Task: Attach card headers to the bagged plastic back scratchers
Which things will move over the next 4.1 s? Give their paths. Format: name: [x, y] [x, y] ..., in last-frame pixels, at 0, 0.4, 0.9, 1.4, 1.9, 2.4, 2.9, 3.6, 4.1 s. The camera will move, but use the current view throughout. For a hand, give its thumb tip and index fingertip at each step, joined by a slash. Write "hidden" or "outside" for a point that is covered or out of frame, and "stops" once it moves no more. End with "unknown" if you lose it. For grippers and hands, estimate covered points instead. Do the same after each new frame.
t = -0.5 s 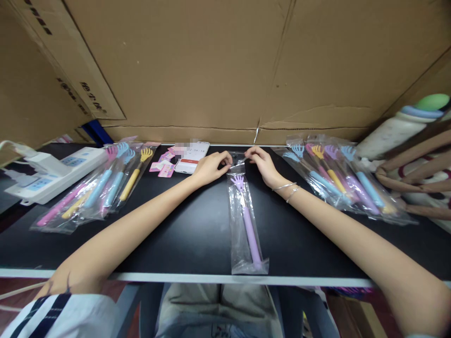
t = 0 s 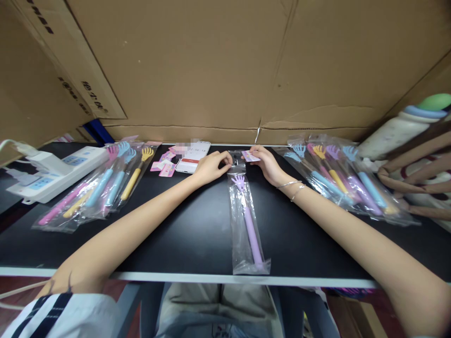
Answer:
pink and white header card: [250, 156] [248, 157] [246, 160] [244, 162] [244, 154] [247, 149] [240, 155] stops
right hand: [252, 152]/[253, 153] [248, 156]/[250, 149] [245, 157]/[241, 153] [244, 158]/[244, 155] [251, 148]/[245, 153] [249, 148]/[251, 154] [243, 152]/[245, 155] [241, 151]/[239, 153] [239, 153]/[236, 156]

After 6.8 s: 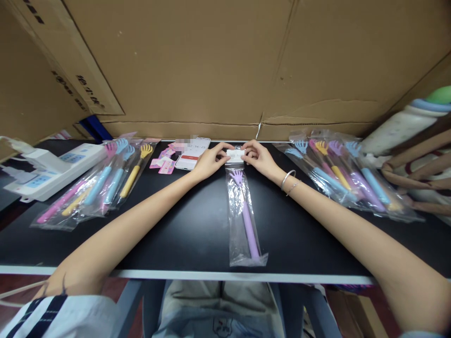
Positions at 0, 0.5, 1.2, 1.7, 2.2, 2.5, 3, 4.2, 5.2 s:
left hand: [229, 158]/[232, 151] [229, 160]/[234, 151] [230, 161]/[232, 153] [229, 161]/[229, 158] [230, 160]/[227, 158] [228, 159]/[227, 157] [228, 157]/[228, 153] [229, 160]/[233, 151] [229, 161]/[236, 152]

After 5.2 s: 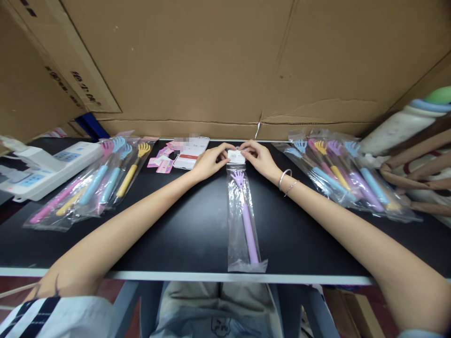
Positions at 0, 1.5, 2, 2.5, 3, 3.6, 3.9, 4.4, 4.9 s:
bagged purple back scratcher: [245, 215] [242, 213] [242, 212] [242, 212] [241, 209] stops
left hand: [228, 161]/[235, 151] [231, 160]/[232, 152] [231, 159]/[232, 155] [231, 158]/[231, 156] [229, 155]/[231, 152] [231, 158]/[231, 151] [231, 158]/[232, 154] [229, 156]/[229, 153] [229, 157]/[225, 155]
right hand: [241, 152]/[240, 152] [236, 161]/[237, 154] stops

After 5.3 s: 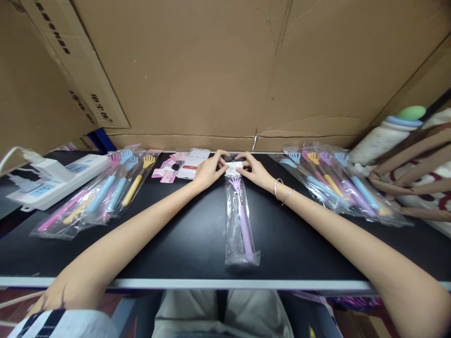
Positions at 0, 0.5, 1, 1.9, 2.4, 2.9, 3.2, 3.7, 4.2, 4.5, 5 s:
bagged purple back scratcher: [241, 213] [241, 213] [241, 213] [242, 213] [242, 213] [242, 214] [244, 208] [257, 226] [257, 227] [254, 221] [234, 221]
pink and white header card: [234, 168] [234, 169] [234, 169] [234, 168] [234, 169] [234, 168] [237, 166] [244, 166] [243, 172] [238, 171] [234, 171]
left hand: [227, 167]/[228, 158] [226, 165]/[229, 160] [228, 166]/[230, 165] [228, 167]/[232, 164] [227, 167]/[231, 163] [227, 166]/[231, 160] [226, 161]/[229, 156] [232, 170]/[238, 168] [231, 175]/[242, 177] [229, 175]/[236, 175] [229, 169]/[231, 171]
right hand: [236, 170]/[236, 160] [238, 168]/[238, 163] [236, 170]/[238, 166] [239, 169]/[237, 164] [238, 169]/[236, 164] [238, 168]/[234, 165] [240, 167]/[240, 163] [238, 169]/[244, 165] [246, 168]/[236, 168] [243, 167]/[239, 169] [238, 170]/[236, 170]

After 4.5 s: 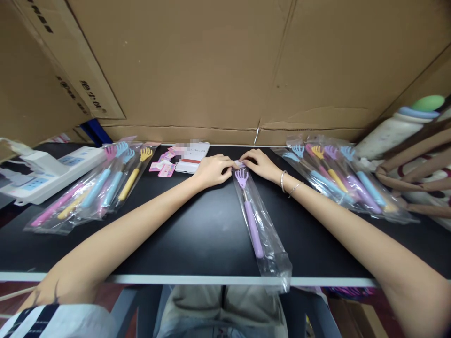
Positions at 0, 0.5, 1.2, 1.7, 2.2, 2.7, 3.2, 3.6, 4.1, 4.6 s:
bagged purple back scratcher: [255, 216] [234, 216] stops
left hand: [230, 169]/[237, 169] [230, 163]/[232, 165] [230, 162]/[232, 157] stops

